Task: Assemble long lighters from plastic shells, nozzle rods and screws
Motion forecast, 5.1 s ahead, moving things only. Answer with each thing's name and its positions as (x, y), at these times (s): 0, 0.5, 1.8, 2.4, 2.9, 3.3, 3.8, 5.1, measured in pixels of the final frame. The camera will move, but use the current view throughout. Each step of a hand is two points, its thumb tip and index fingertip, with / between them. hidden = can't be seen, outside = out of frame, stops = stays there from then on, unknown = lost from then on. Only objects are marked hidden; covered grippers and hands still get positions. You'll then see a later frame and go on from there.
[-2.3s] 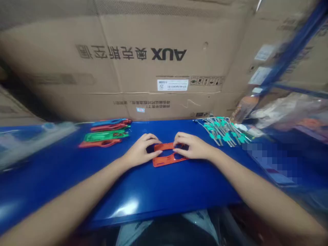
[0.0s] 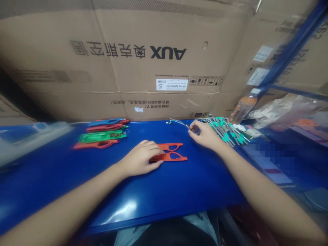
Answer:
metal nozzle rod with teal collar and wires: (191, 129) (184, 141) (188, 134) (188, 135) (185, 139) (184, 141) (183, 146) (182, 155)
left hand: (161, 162)/(165, 157) (164, 155)/(162, 143) (163, 167)/(163, 150) (165, 185)/(171, 162) (163, 152)/(163, 144) (162, 151)/(158, 146) (159, 147)/(161, 145) (161, 154)/(164, 155)
right hand: (190, 132)/(191, 131) (186, 144)/(186, 143) (191, 138)/(190, 137) (191, 139)/(191, 137) (187, 142)/(187, 141) (184, 143)/(184, 143) (182, 148)/(179, 149) (184, 156)/(183, 157)

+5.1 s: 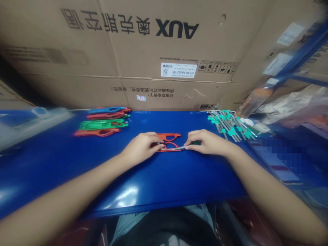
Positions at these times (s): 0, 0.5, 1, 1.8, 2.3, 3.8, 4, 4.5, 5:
metal nozzle rod with teal collar and wires: (185, 147) (186, 147) (183, 148) (177, 148) (175, 149) (175, 147) (175, 149) (182, 146) (179, 149)
right hand: (187, 147)/(185, 149) (188, 146)/(187, 149) (182, 147)/(181, 146) (178, 148)/(173, 146) (176, 148)/(174, 149) (175, 146)/(174, 149) (176, 153)/(176, 154) (181, 148)/(176, 147) (180, 148)/(181, 150)

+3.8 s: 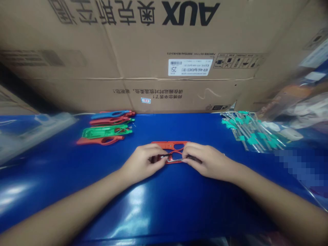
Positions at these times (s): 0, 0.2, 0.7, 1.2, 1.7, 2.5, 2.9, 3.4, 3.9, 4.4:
metal nozzle rod with teal collar and wires: (186, 160) (185, 161) (194, 159) (190, 161) (190, 162) (196, 161) (193, 161) (193, 161) (192, 162) (194, 159)
left hand: (166, 157)/(170, 155) (166, 156)/(170, 154) (166, 158)/(170, 155) (167, 158)/(173, 155) (168, 158)/(173, 156) (167, 163)/(174, 155) stops
right hand: (185, 159)/(184, 161) (186, 166)/(186, 167) (193, 161)/(187, 160) (191, 160)/(193, 163) (191, 159)/(193, 163) (191, 158)/(187, 157) (184, 162)/(182, 161) (184, 162)/(180, 161) (186, 167)/(179, 162) (193, 158)/(192, 160)

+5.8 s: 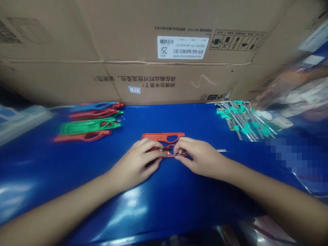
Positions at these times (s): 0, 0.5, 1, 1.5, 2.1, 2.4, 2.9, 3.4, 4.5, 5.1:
right hand: (179, 156)/(177, 156) (180, 147)/(182, 149) (181, 162)/(181, 160) (182, 156)/(179, 157) (183, 155)/(180, 157) (183, 156)/(181, 155) (184, 156)/(182, 157) (183, 157)/(180, 157) stops

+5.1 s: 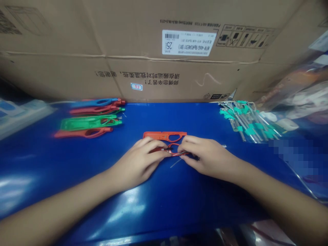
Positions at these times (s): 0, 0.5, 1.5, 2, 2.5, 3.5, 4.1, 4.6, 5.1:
metal nozzle rod with teal collar and wires: (187, 154) (187, 154) (200, 150) stops
small teal plastic trigger piece: hidden hidden hidden hidden (231, 115) (195, 132) (197, 134) (204, 134) (209, 126)
left hand: (161, 158)/(174, 155) (161, 158)/(173, 156) (161, 166)/(173, 156) (160, 166)/(172, 154) (161, 161)/(175, 153) (159, 155)/(167, 148) stops
right hand: (184, 156)/(180, 156) (184, 155)/(180, 156) (240, 105)/(239, 108) (235, 118)/(235, 116) (225, 118)/(228, 116) (196, 135)/(196, 131) (196, 128)/(197, 134) (205, 137)/(204, 134) (209, 128)/(214, 130)

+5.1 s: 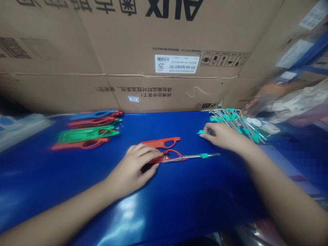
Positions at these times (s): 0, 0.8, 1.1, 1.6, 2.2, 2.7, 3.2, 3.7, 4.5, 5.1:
red lighter shell half (open side up): (164, 158) (160, 161) (160, 162) (160, 164) (160, 164) (160, 164) (160, 165) (161, 163) stops
small teal plastic trigger piece: (201, 133) (174, 157) (172, 158) (169, 160) (169, 161) (168, 161) (168, 162) (170, 163) (171, 163) (169, 161)
left hand: (156, 164)/(164, 156) (157, 167)/(163, 159) (158, 167)/(164, 159) (158, 168)/(164, 160) (158, 169)/(164, 162) (158, 169)/(164, 161) (158, 169)/(167, 158) (159, 170)/(172, 161) (158, 170)/(171, 161) (157, 170)/(175, 164)
right hand: (201, 135)/(206, 136) (180, 159)/(183, 160) (178, 160)/(180, 161) (178, 160)/(179, 164) (177, 164)/(179, 168) (177, 163)/(178, 166) (180, 163)/(178, 167) (182, 164)/(177, 166) (177, 162)/(177, 165) (178, 162)/(178, 162)

